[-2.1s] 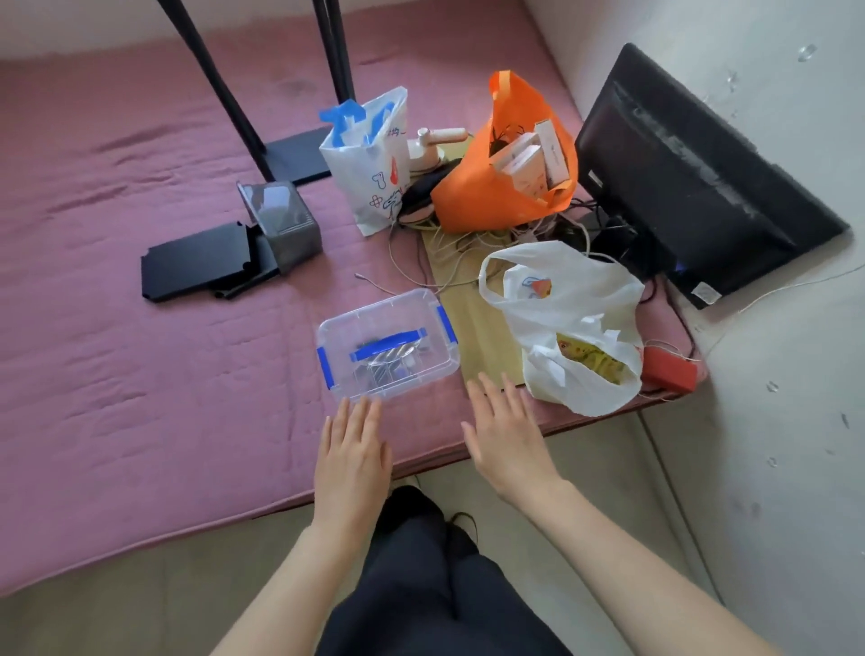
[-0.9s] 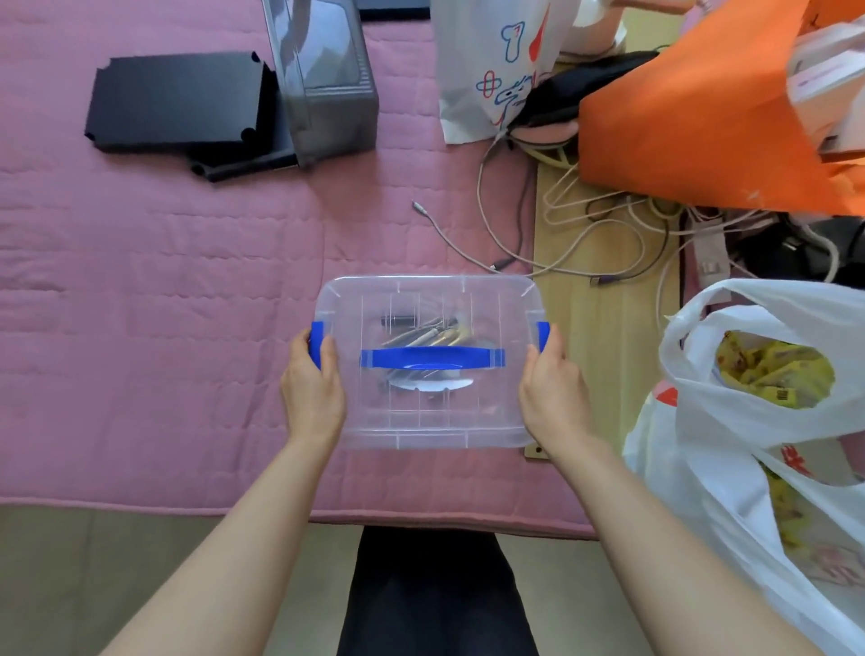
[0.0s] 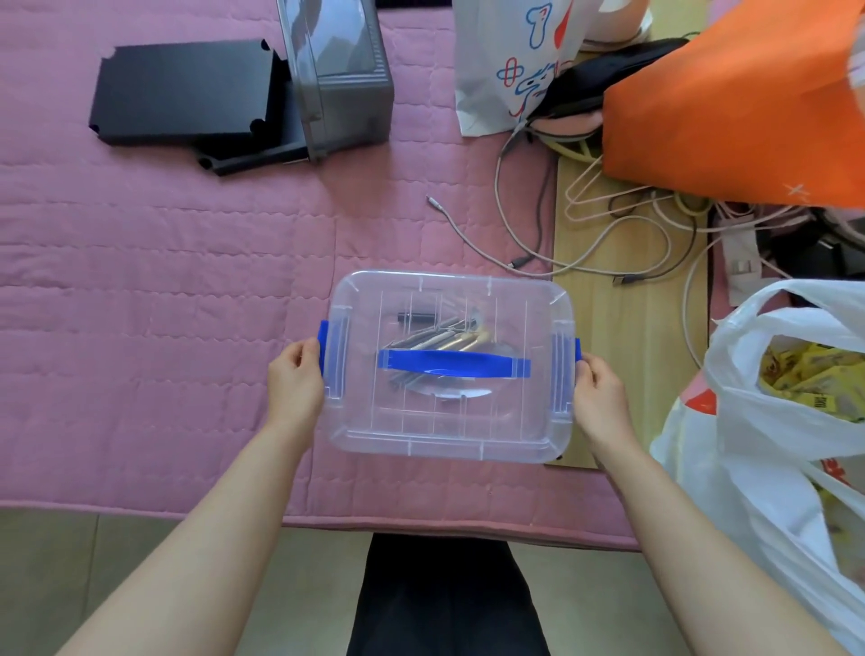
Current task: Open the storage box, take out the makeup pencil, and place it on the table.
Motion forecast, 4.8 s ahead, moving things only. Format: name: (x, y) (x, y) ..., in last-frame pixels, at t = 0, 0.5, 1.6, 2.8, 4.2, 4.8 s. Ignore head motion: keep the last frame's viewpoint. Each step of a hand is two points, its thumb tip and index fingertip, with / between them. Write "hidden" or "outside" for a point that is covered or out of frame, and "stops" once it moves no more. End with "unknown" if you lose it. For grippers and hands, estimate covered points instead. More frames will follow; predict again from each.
clear lid with blue handle: (451, 364) (449, 360) (462, 229) stops
left hand: (309, 344)/(325, 363) (421, 370)/(424, 333) (450, 234)/(447, 220) (428, 220)/(443, 209) (409, 323)/(421, 305) (440, 379)/(445, 387)
right hand: (583, 364)/(562, 361) (480, 383)/(488, 340) (493, 252)/(494, 221) (477, 234)/(481, 221) (483, 348)/(487, 311) (491, 368)/(494, 328)

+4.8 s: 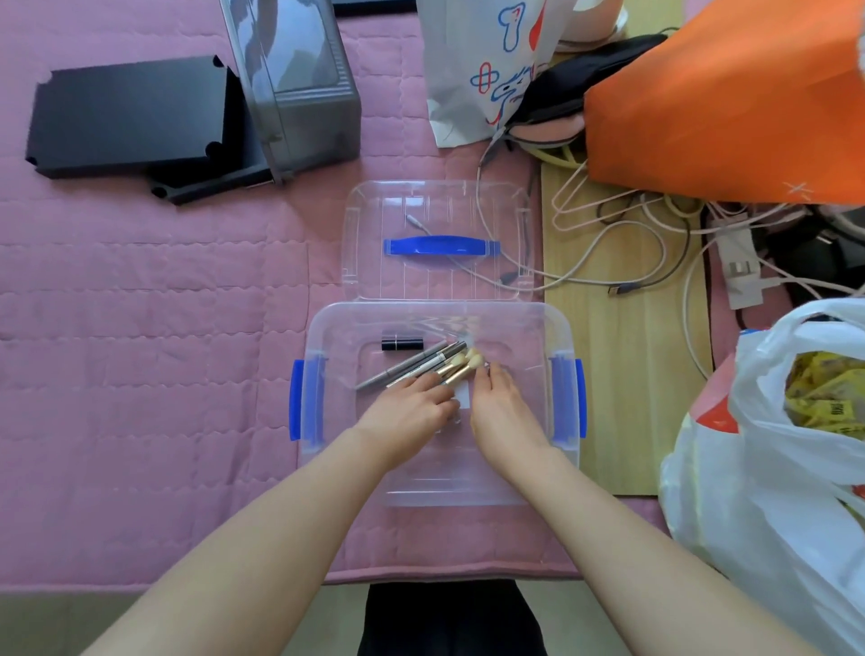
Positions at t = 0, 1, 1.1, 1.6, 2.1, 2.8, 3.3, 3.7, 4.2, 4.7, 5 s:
pink eyeshadow in clear square case: hidden hidden (425, 427) (410, 405) hidden hidden hidden hidden hidden (404, 449) (421, 534)
orange eyeshadow in clear square case: hidden hidden hidden (472, 419) (460, 415) hidden hidden hidden (454, 406) (491, 444) (553, 499)
short black cosmetic tube: (401, 345) (401, 345) (401, 345) (401, 345) (401, 345) (408, 357) (414, 365) (414, 365) (412, 368) (404, 387) (416, 471)
gray makeup pencil: (399, 367) (399, 367) (399, 367) (399, 367) (399, 367) (399, 367) (427, 361) (427, 349) (417, 377) (420, 410) (455, 528)
white makeup pencil with gray cap: (427, 365) (427, 365) (427, 365) (427, 365) (427, 365) (427, 365) (438, 366) (437, 371) (436, 376) (466, 407) (516, 478)
left hand: (432, 414)/(439, 420) (415, 438)/(432, 403) (421, 438)/(436, 406) (417, 384)/(430, 385) (421, 375)/(421, 371) (388, 365)/(390, 366) (411, 375)/(396, 366) (402, 376)/(400, 378) (414, 383)/(420, 385) (422, 398)/(437, 402) (438, 459)/(456, 451)
right hand: (487, 397)/(487, 353) (502, 410)/(492, 378) (494, 400)/(478, 362) (469, 392)/(461, 388) (446, 395)/(453, 384) (441, 373)/(439, 377) (446, 363)/(454, 364) (442, 364)/(442, 359) (439, 365)/(444, 370) (460, 403)/(453, 397) (497, 439)/(491, 444)

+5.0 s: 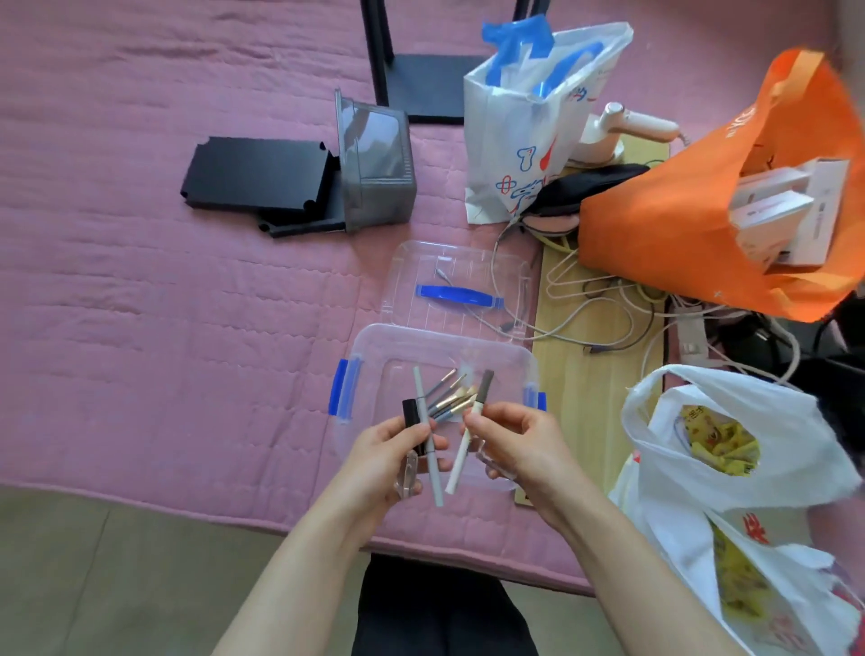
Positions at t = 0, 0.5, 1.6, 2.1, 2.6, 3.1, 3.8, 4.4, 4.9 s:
pink eyeshadow in clear square case: (408, 475) outside hidden hidden hidden hidden hidden outside hidden
orange eyeshadow in clear square case: (495, 463) outside hidden hidden hidden hidden hidden outside outside
short black cosmetic tube: (412, 417) (296, 653) hidden hidden hidden hidden hidden outside outside
gray makeup pencil: (427, 436) outside hidden hidden hidden hidden hidden hidden outside
white makeup pencil with gray cap: (468, 431) outside hidden hidden hidden hidden hidden outside outside
left hand: (426, 425)/(438, 424) (339, 647)/(353, 630) outside unknown
right hand: (464, 416)/(461, 421) (402, 615)/(401, 619) outside outside outside outside outside outside outside

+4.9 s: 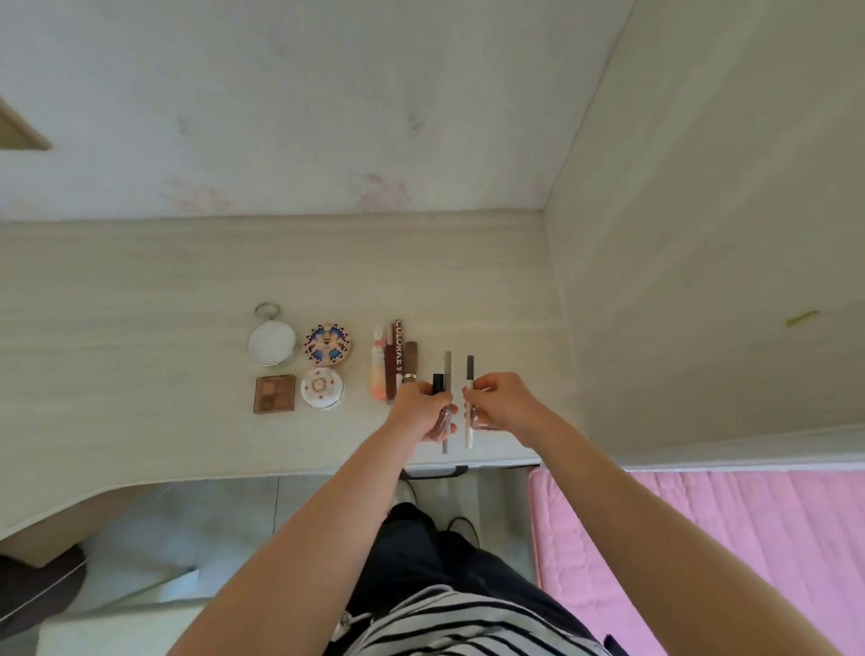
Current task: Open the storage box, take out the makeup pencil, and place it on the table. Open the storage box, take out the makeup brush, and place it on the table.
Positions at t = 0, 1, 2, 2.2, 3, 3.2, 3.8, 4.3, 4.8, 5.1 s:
orange eyeshadow in clear square case: (487, 423) (450, 383) (502, 375) (496, 377) (455, 380) stops
short black cosmetic tube: (438, 384) (424, 359) hidden hidden hidden hidden hidden (416, 359) stops
gray makeup pencil: (447, 400) (431, 360) (430, 370) stops
white makeup pencil with gray cap: (469, 402) (434, 359) (436, 377) stops
left hand: (451, 396)/(449, 400) (419, 371)/(417, 358) (474, 333)/(470, 326) (472, 349)/(471, 340) (461, 340)/(463, 334) (460, 342)/(460, 337) (435, 359)/(441, 353) (430, 432)/(455, 402) (474, 611)/(530, 586) outside
right hand: (464, 394)/(466, 396) (438, 369)/(435, 369) (488, 383)/(488, 355) (485, 374)/(486, 371) (458, 377)/(472, 367) (460, 376)/(471, 371) (491, 379)/(490, 367) (459, 465)/(479, 444) outside/(562, 655) outside

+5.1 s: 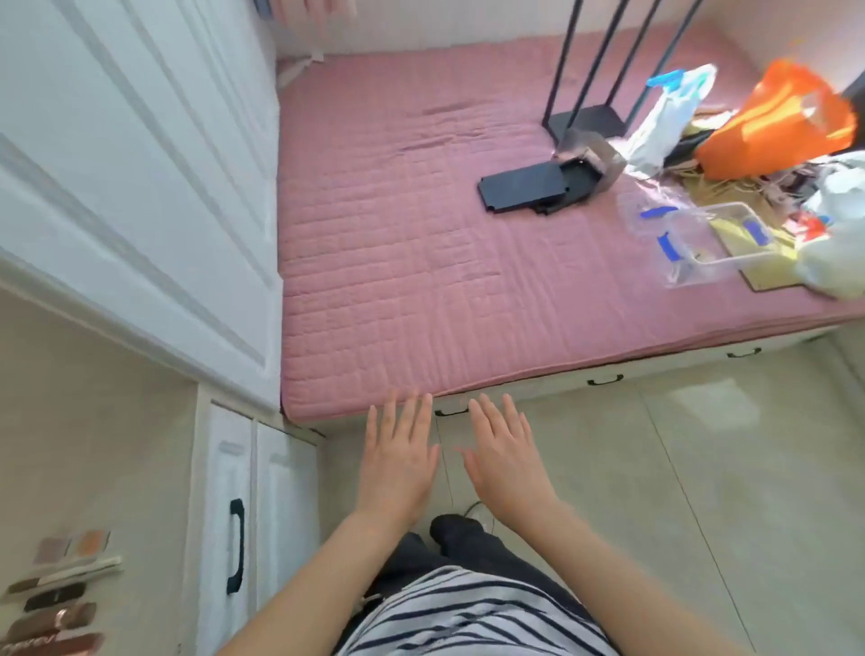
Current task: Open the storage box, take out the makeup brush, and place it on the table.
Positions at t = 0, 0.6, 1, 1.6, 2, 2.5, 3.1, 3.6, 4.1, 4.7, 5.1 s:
left hand: (434, 446)/(421, 404) (655, 429)/(655, 395) (761, 357)/(777, 335) outside outside outside (819, 222)/(804, 205) (748, 231)/(733, 220) (690, 258)/(682, 260) stops
right hand: (466, 442)/(476, 394) (702, 468)/(736, 446) (822, 420)/(859, 415) outside outside outside outside/(864, 220) (766, 239)/(758, 229) (713, 257)/(706, 261) (703, 257)/(705, 266) (700, 256)/(703, 264)

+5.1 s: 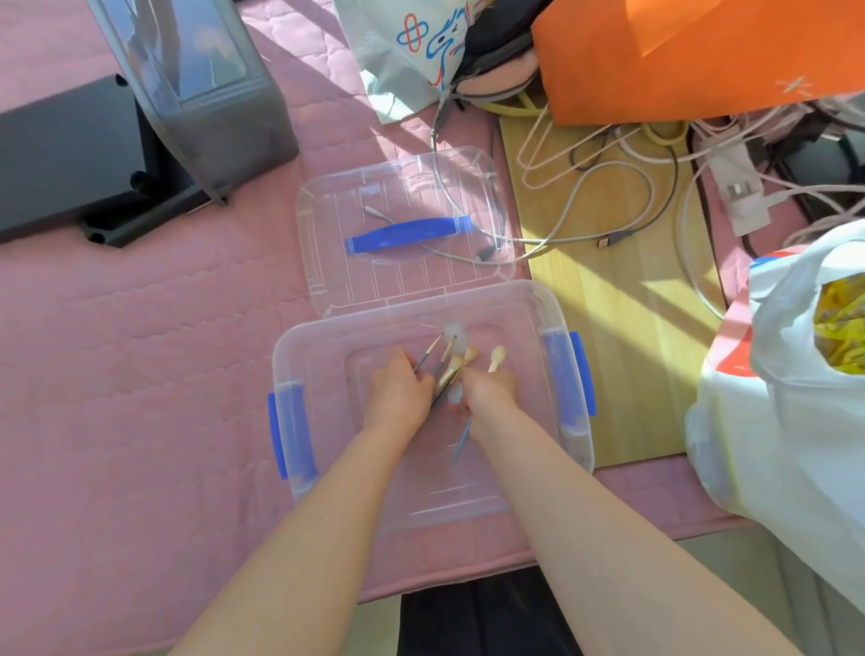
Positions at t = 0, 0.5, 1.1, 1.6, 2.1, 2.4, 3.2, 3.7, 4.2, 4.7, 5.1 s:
bunch of three gray makeup brushes: (432, 373) (428, 381) (434, 378) (421, 413) (431, 633) outside hidden hidden hidden hidden hidden
bunch of two gray makeup brushes: (473, 403) (473, 394) (478, 402) (498, 432) (588, 625) outside hidden hidden hidden hidden hidden
left hand: (421, 374)/(413, 375) (418, 383)/(411, 384) (431, 396)/(416, 394) (419, 398)/(431, 418) (428, 582)/(482, 620) outside unknown
right hand: (454, 366)/(467, 374) (454, 360)/(464, 369) (468, 373)/(457, 380) (489, 395)/(474, 394) (547, 572)/(512, 555) outside unknown

